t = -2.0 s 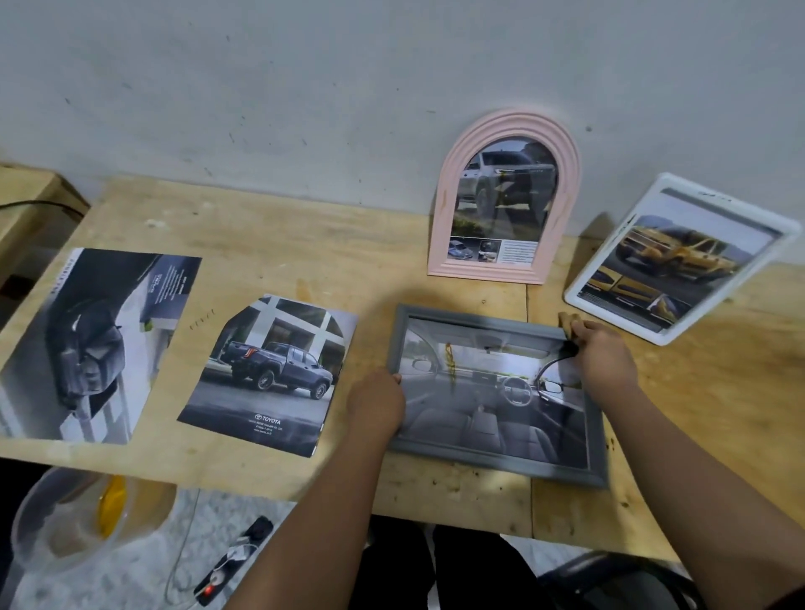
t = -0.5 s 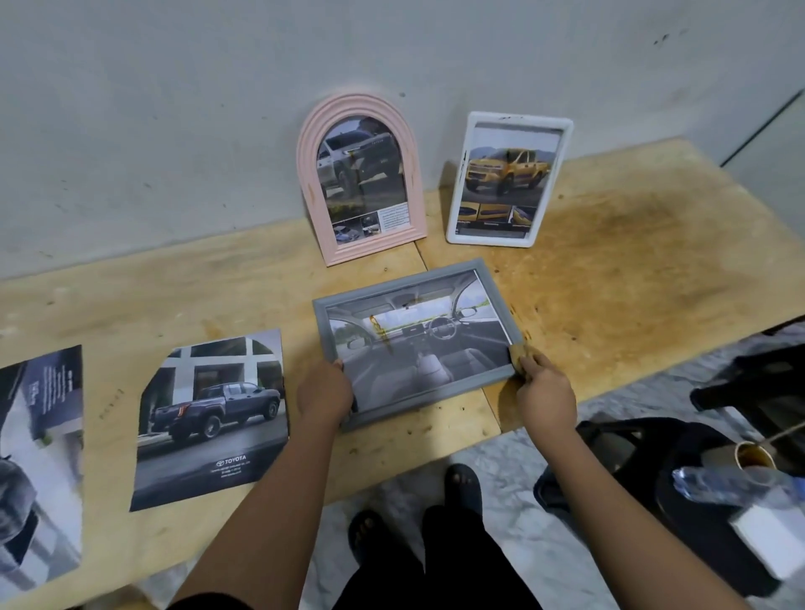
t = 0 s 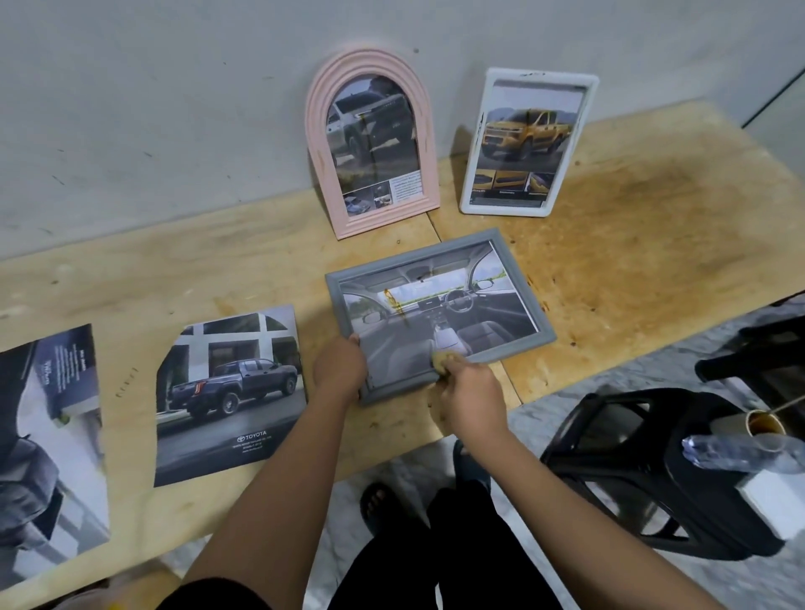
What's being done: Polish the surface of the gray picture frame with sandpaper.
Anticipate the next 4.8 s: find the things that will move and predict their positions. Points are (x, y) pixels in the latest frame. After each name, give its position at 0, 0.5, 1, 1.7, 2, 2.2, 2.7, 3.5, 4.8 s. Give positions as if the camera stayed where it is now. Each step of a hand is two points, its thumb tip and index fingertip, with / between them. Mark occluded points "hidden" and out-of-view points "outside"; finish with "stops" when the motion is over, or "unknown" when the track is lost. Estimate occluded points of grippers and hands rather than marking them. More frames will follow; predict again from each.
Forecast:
brown sandpaper piece: (441, 361) (374, 383) (399, 387) (465, 268) (445, 264) (439, 267) (389, 295) (402, 330) (496, 264)
left hand: (350, 333)/(354, 357) (356, 332)/(343, 348) (353, 333)/(347, 355) (365, 332)/(329, 316) stops
right hand: (456, 386)/(440, 368) (382, 444)/(371, 401) (427, 397)/(401, 380) (469, 283)/(467, 263) (454, 279)/(448, 258) (446, 277)/(441, 257) (402, 305)/(385, 275) (424, 322)/(406, 337) (504, 256)/(500, 252)

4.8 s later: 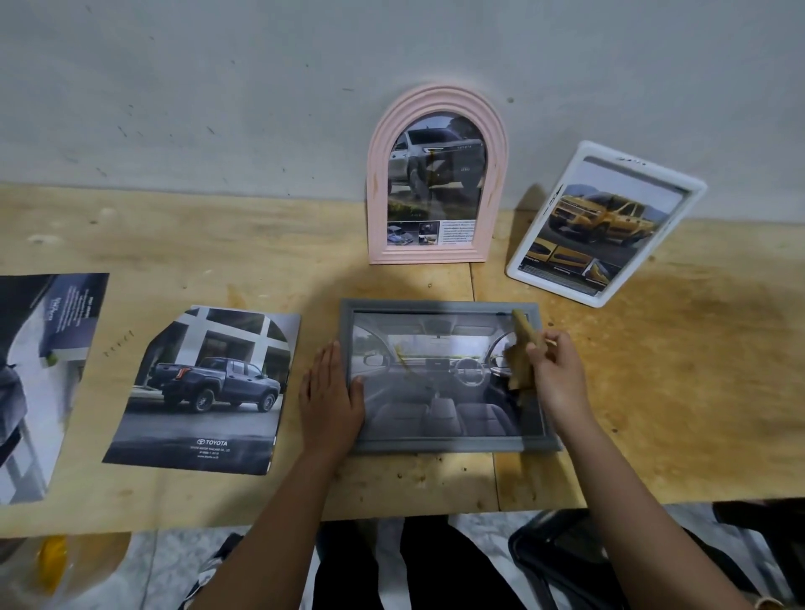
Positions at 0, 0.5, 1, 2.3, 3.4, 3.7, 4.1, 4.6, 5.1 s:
brown sandpaper piece: (522, 350) (485, 348) (480, 348) (419, 341) (396, 370) (405, 376) (439, 398) (491, 337) (379, 384)
right hand: (534, 344)/(532, 338) (464, 353)/(479, 325) (447, 344)/(475, 324) (393, 356)/(402, 322) (399, 397)/(375, 376) (408, 404)/(378, 386) (445, 416)/(408, 409) (500, 330)/(482, 316) (397, 375)/(375, 367)

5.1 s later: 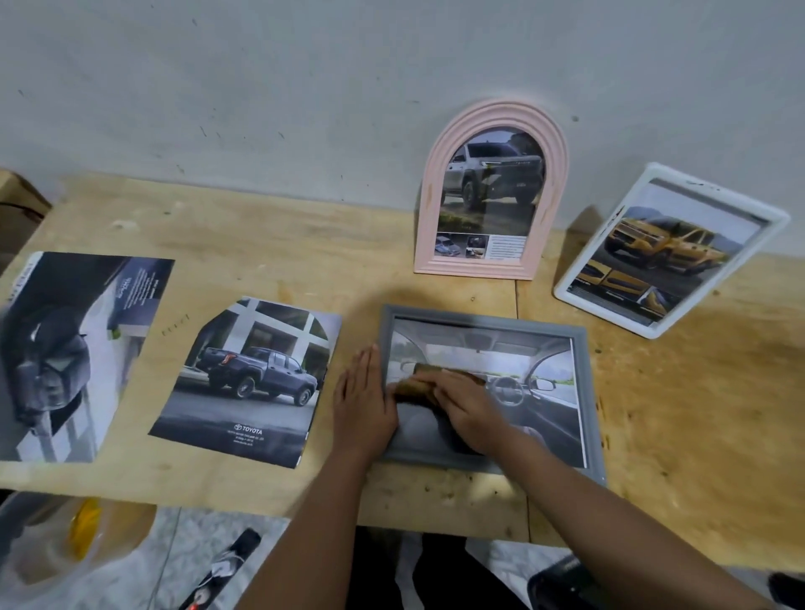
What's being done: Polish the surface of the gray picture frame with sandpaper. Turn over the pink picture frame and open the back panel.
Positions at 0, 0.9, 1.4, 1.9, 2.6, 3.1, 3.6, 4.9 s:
gray picture frame: (487, 391) (484, 392) (492, 396) (372, 304) (268, 154) (280, 155) (274, 152) (291, 159)
brown sandpaper piece: (415, 391) (664, 418) (681, 439) stops
pink arched picture frame: (489, 192) (489, 192) (489, 192) (489, 192) (489, 192) (489, 192) (489, 192) (489, 233)
arched clipping with silver truck and dashboard pictures: (489, 195) (489, 195) (489, 195) (489, 195) (489, 195) (489, 195) (489, 195) (479, 238)
left hand: (389, 382)/(371, 342) (387, 377)/(373, 347) (382, 410)/(375, 379) (241, 328)/(227, 304) (160, 163)/(168, 157) (183, 160)/(192, 158) (203, 148)/(193, 143) (412, 166)/(421, 161)
right hand: (433, 385)/(411, 374) (662, 435)/(671, 402) (576, 425)/(590, 389) (473, 324)/(482, 270) (372, 167)/(387, 162) (378, 160)/(390, 169) (371, 171)/(389, 160) (539, 309)/(540, 298)

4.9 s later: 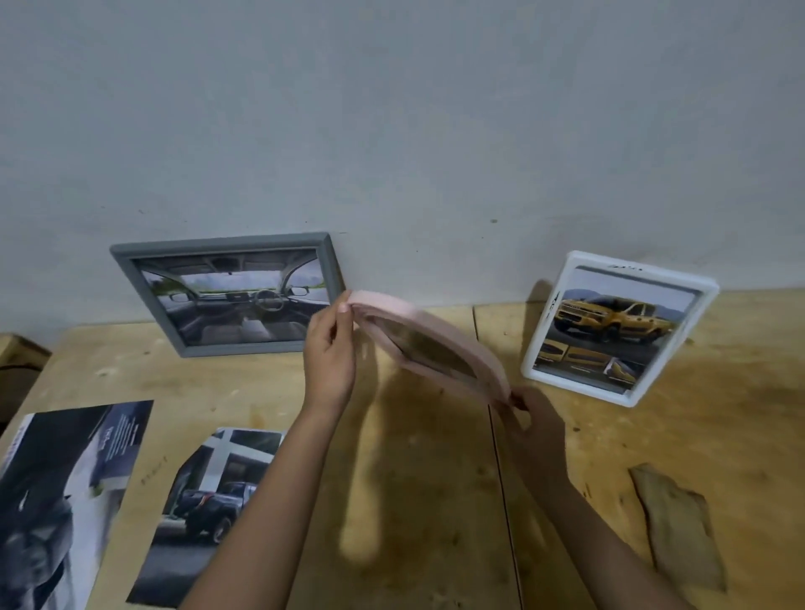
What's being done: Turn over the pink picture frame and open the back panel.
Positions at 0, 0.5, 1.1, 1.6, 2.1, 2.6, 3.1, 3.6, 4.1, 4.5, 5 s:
pink arched picture frame: (428, 347) (447, 468) (453, 497) (466, 514) (466, 514) (466, 514) (466, 514) (466, 514) (466, 514) (474, 533) (479, 581)
brown arched back panel: hidden (452, 453) (458, 488) (464, 491) (464, 491) (464, 491) (474, 497) (475, 501) (474, 500) (470, 505) (461, 491)
left hand: (341, 303)/(353, 290) (374, 391)/(390, 382) (397, 437)/(402, 415) (368, 543)/(356, 503) (368, 548)/(352, 509) (372, 548)/(353, 511) (374, 554)/(352, 513) (376, 566)/(354, 514) (375, 548)/(358, 511) (380, 546)/(365, 508) (378, 537)/(368, 506)
right hand: (500, 403)/(497, 393) (539, 526)/(534, 501) (512, 567)/(519, 546) (404, 512)/(386, 472) (402, 540)/(354, 489) (406, 501)/(355, 487) (415, 512)/(351, 490) (440, 526)/(357, 495) (438, 521)/(358, 492) (431, 526)/(375, 487) (367, 454)/(391, 422)

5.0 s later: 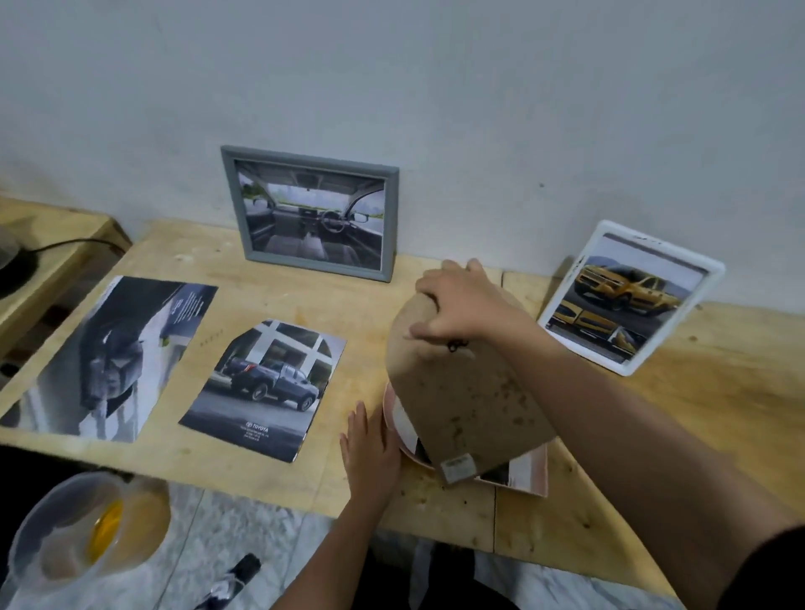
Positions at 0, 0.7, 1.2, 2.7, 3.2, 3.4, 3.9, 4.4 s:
pink arched picture frame: (468, 453) (433, 433) stops
brown arched back panel: (468, 384) (595, 430) (521, 403) (475, 326) stops
arched clipping with silver truck and dashboard pictures: hidden (406, 450) (406, 450) (395, 441) (391, 447) (389, 452) (417, 435) (432, 461)
left hand: (387, 420)/(382, 400) (382, 430)/(367, 401) (349, 445)/(338, 412) (342, 454)/(332, 414) (342, 454)/(333, 415) (343, 451)/(332, 413) (347, 445)/(334, 411) (348, 444)/(336, 414)
right hand: (403, 328)/(426, 311) (653, 531)/(647, 508) (571, 486)/(562, 475) (470, 428)/(491, 431) (497, 438)/(493, 444) (462, 445)/(488, 444) (499, 456)/(505, 466) (480, 488)/(468, 471)

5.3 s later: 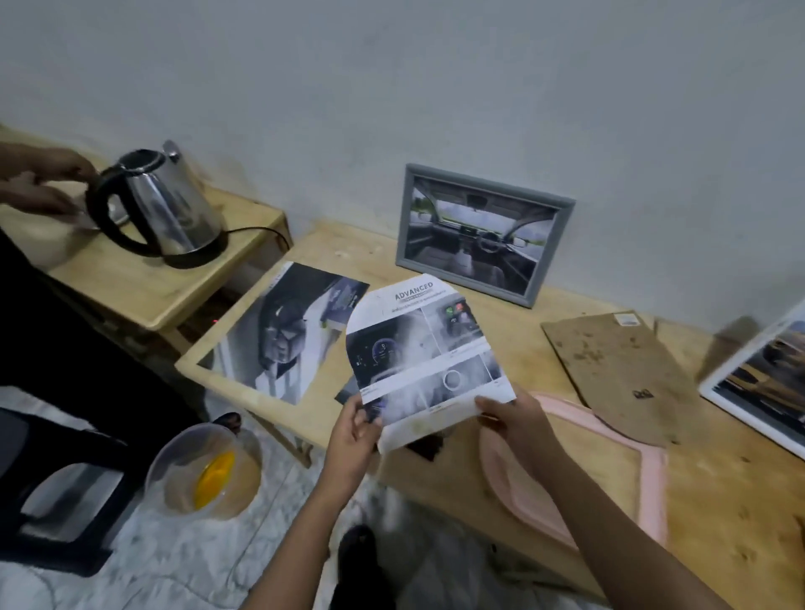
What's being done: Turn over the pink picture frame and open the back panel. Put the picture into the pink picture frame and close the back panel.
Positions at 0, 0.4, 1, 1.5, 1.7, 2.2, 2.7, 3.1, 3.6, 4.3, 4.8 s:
arched clipping with silver truck and dashboard pictures: (423, 358) (314, 342) (288, 328) (287, 333) (289, 333) (286, 327) stops
arched dark Toyota pickup picture: (421, 443) (421, 443) (421, 443) (421, 443) (421, 443) (408, 383) (406, 385) (413, 354) (545, 357) (569, 481) (575, 471)
left hand: (390, 419)/(380, 392) (256, 354)/(258, 341) (238, 345)/(237, 323) (237, 353)/(236, 335) (244, 344)/(244, 328) (365, 361)/(362, 350) (374, 366)/(367, 360) (372, 335)/(367, 342) (480, 347)/(477, 356) (514, 454)/(500, 443) (542, 501)/(534, 453)
right hand: (477, 403)/(475, 391) (352, 381)/(351, 368) (296, 373)/(302, 346) (299, 373)/(305, 351) (326, 365)/(325, 357) (424, 409)/(451, 410) (430, 415)/(437, 423) (448, 384)/(452, 393) (600, 409)/(597, 399) (573, 555)/(567, 514) (582, 532)/(577, 496)

